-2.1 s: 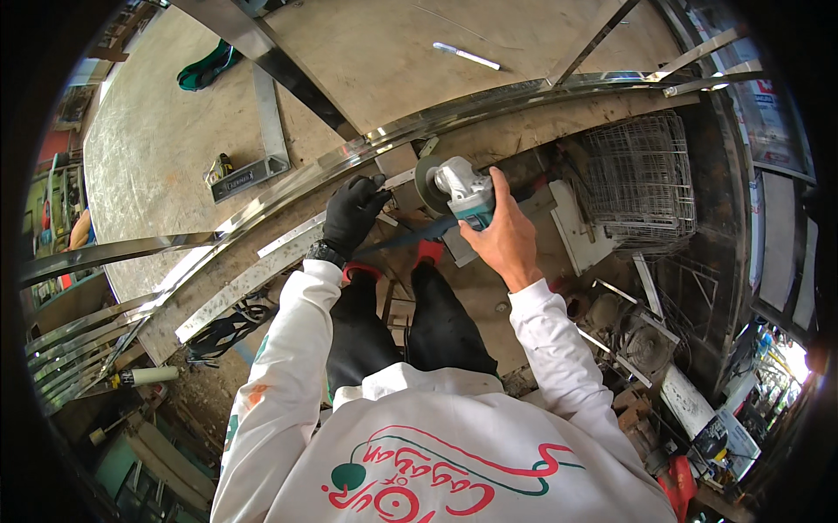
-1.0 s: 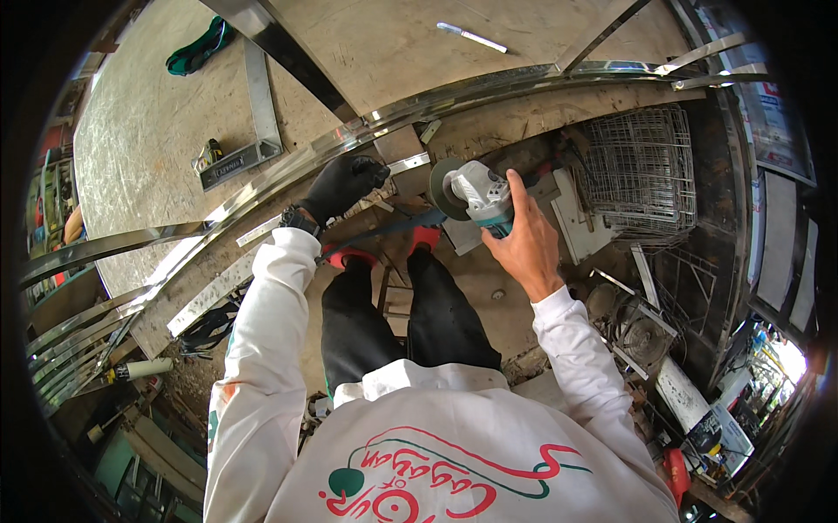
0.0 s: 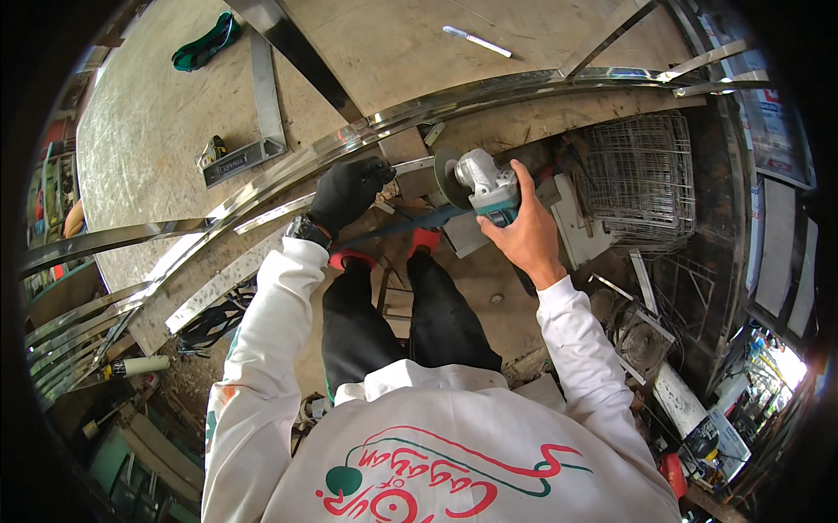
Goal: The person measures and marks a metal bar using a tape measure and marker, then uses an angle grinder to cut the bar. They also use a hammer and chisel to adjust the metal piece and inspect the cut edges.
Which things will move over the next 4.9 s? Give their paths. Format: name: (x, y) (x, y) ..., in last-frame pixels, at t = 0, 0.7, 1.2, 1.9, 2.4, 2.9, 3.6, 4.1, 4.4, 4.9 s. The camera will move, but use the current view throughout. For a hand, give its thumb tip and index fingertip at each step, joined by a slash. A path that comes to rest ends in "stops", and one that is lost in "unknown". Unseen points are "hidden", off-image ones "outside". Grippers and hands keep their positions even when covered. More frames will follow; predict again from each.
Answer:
teal angle grinder: (499, 209) (508, 241) (553, 243) (537, 230) (532, 190) (524, 206) stops
red-handled TIG welding torch: hidden (539, 178) (544, 173) (552, 166) (452, 238) (417, 254) (445, 357) (363, 353) (387, 339) (406, 315)
long steel piano hinge strip: (327, 192) (334, 191) (340, 188) (340, 188) (340, 188) (340, 188) (300, 197) (244, 248) stops
left hand: (390, 172)/(383, 174) (382, 176)/(377, 168) (548, 326)/(542, 300) (527, 186)/(524, 173) (399, 288)/(396, 268) (381, 299)/(379, 275) (337, 191)/(339, 167) (276, 244)/(275, 238) (270, 245)/(270, 239) (267, 243)/(268, 236)
right hand: (483, 220)/(515, 161) (501, 229)/(519, 196) (574, 247)/(554, 224) (533, 222)/(540, 223) (510, 180)/(527, 199) (459, 266)/(458, 240) (455, 347)/(447, 322) (369, 350)/(372, 330) (388, 346)/(388, 331) (438, 318)/(471, 309)

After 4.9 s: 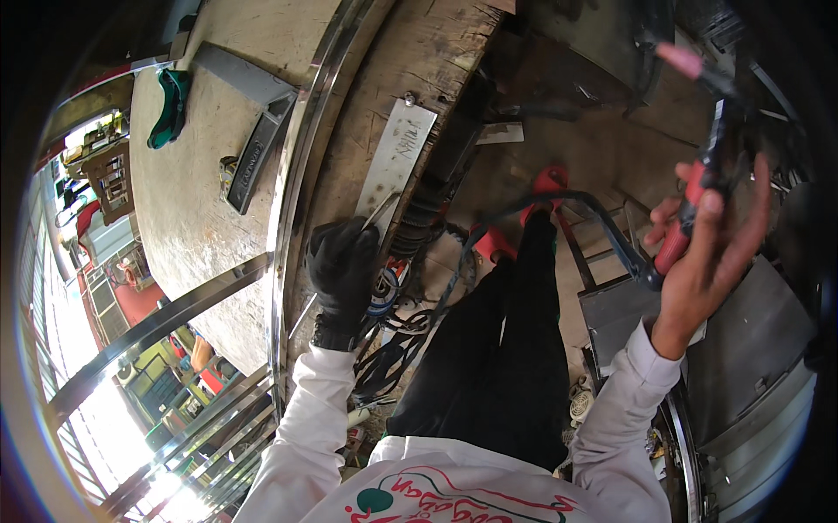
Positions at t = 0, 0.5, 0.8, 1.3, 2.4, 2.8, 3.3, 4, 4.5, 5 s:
red-handled TIG welding torch: (697, 190) (488, 202) (489, 200) (490, 202) (480, 204) (483, 200) (568, 207) (648, 271) (702, 326) (467, 459)
long steel piano hinge strip: (338, 265) (340, 255) (338, 258) (341, 255) (334, 260) (337, 255) (364, 256) (310, 284) (252, 470) (346, 365)
left hand: (367, 236)/(360, 225) (367, 234)/(359, 222) (366, 235)/(359, 222) (365, 234)/(360, 222) (356, 240)/(349, 228) (361, 234)/(355, 221) (352, 240)/(348, 235) (323, 301)/(302, 302) outside/(212, 504) (160, 241)/(187, 229)
right hand: (717, 188)/(736, 152) (496, 202)/(487, 149) (494, 198)/(481, 150) (494, 199)/(482, 151) (484, 205)/(473, 156) (487, 200)/(479, 150) (576, 197)/(571, 162) (672, 264)/(653, 254) (730, 326)/(713, 293) (399, 455)/(431, 453)

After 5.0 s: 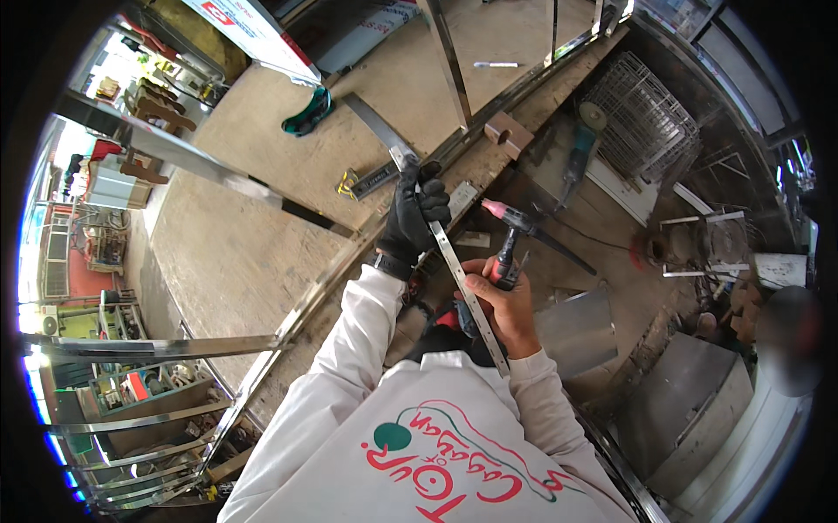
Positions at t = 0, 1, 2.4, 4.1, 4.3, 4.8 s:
red-handled TIG welding torch: (504, 263) (474, 299) (526, 67) (489, 104) stops
long steel piano hinge strip: (445, 248) (443, 303) (306, 184) (388, 214) (384, 206) (358, 142)
left hand: (410, 163)/(434, 167) (443, 266)/(451, 259) (285, 174)/(322, 154) (323, 126)/(334, 118) (340, 131)/(351, 127) (335, 112)/(357, 102)
right hand: (471, 277)/(485, 276) (445, 310)/(460, 309) (521, 53)/(522, 61) (447, 298)/(432, 285) (449, 288)/(433, 268) (465, 226)/(447, 205)

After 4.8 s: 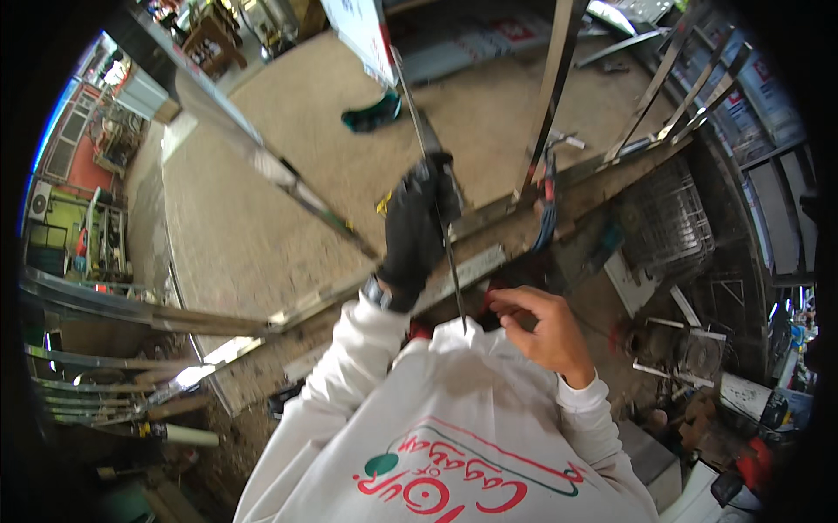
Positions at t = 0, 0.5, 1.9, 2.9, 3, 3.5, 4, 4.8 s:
long steel piano hinge strip: (436, 203) (529, 236) (545, 259) (555, 262) (554, 260) (555, 261) (557, 266) (562, 267)
left hand: (426, 164)/(447, 157) (513, 276)/(522, 263) (517, 305)/(522, 272) (520, 306)/(525, 274) (520, 305)/(523, 275) (521, 309)/(525, 280) stops
right hand: (504, 319)/(495, 294) (555, 227)/(555, 196) (564, 243)/(560, 214) (576, 245)/(563, 226) (577, 249)/(562, 227) (585, 251)/(566, 226) (587, 256)/(568, 231) (595, 259)/(572, 230)

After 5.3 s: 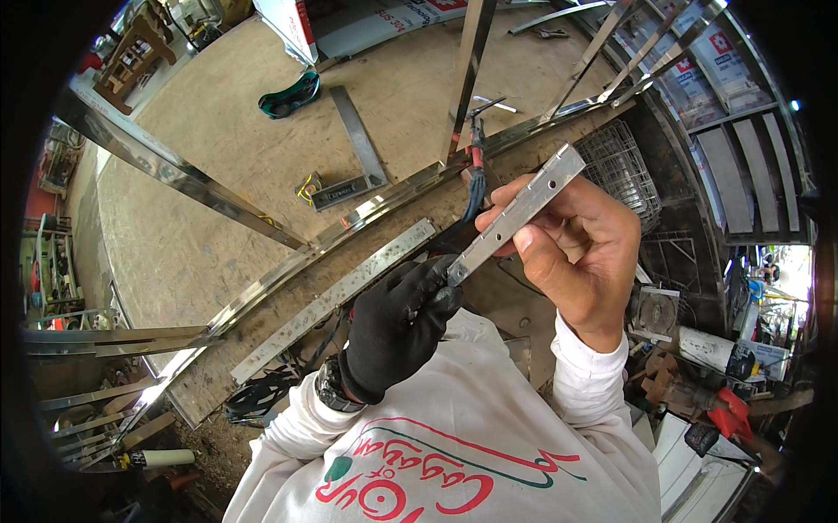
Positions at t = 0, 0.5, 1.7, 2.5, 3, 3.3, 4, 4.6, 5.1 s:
long steel piano hinge strip: (486, 245) (478, 240) (448, 200) (422, 187) (427, 213) (424, 240) (312, 174) (327, 167) (327, 167)
small steel hinge piece: hidden hidden hidden hidden (507, 145) (507, 145) (504, 164) (542, 154) (493, 206)
left hand: (449, 298)/(451, 261) (446, 295)/(446, 255) (422, 235)/(424, 228) (407, 208)/(410, 207) (424, 225)/(415, 225) (412, 233)/(415, 244) (316, 147)/(312, 150) (512, 187)/(513, 178) (464, 226)/(468, 216)
right hand: (519, 234)/(504, 192) (513, 229)/(495, 194) (468, 182)/(463, 175) (457, 125)/(446, 130) (451, 169)/(448, 177) (457, 184)/(451, 192) (497, 176)/(503, 176) (532, 192)/(534, 181) (492, 239)/(497, 212)

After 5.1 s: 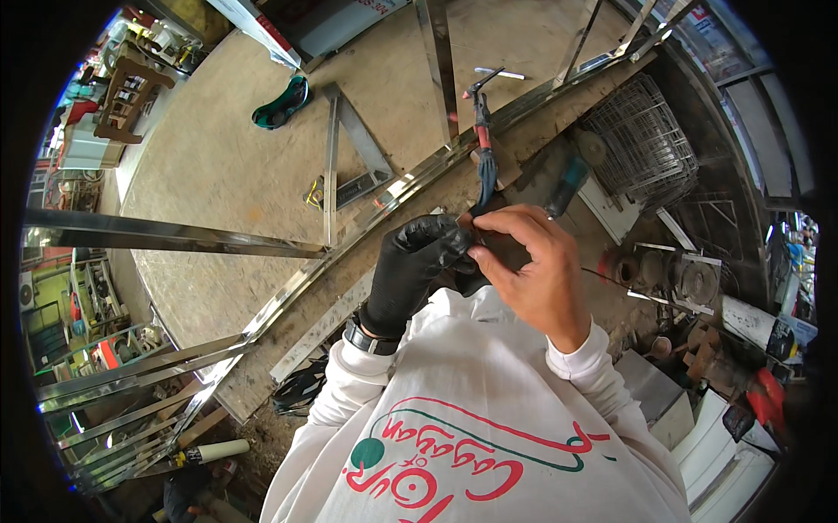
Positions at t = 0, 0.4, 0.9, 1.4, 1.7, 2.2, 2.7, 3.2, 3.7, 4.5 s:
small steel hinge piece: (467, 225) (462, 283) (447, 311) (441, 311) (434, 325) (433, 304) (436, 301) (461, 283) (527, 176) (519, 169)
left hand: (453, 236)/(460, 221) (451, 280)/(462, 258) (444, 290)/(454, 280) (439, 297)/(448, 285) (430, 300)/(441, 291) (431, 286)/(436, 284) (428, 285)/(436, 279) (447, 282)/(460, 265) (508, 184)/(503, 173) (495, 189)/(489, 183)
right hand: (482, 251)/(482, 223) (473, 294)/(475, 269) (473, 321)/(476, 299) (455, 325)/(460, 302) (455, 328)/(457, 311) (458, 295)/(458, 285) (465, 291)/(461, 273) (471, 268)/(469, 256) (565, 191)/(562, 194) (558, 181)/(564, 187)

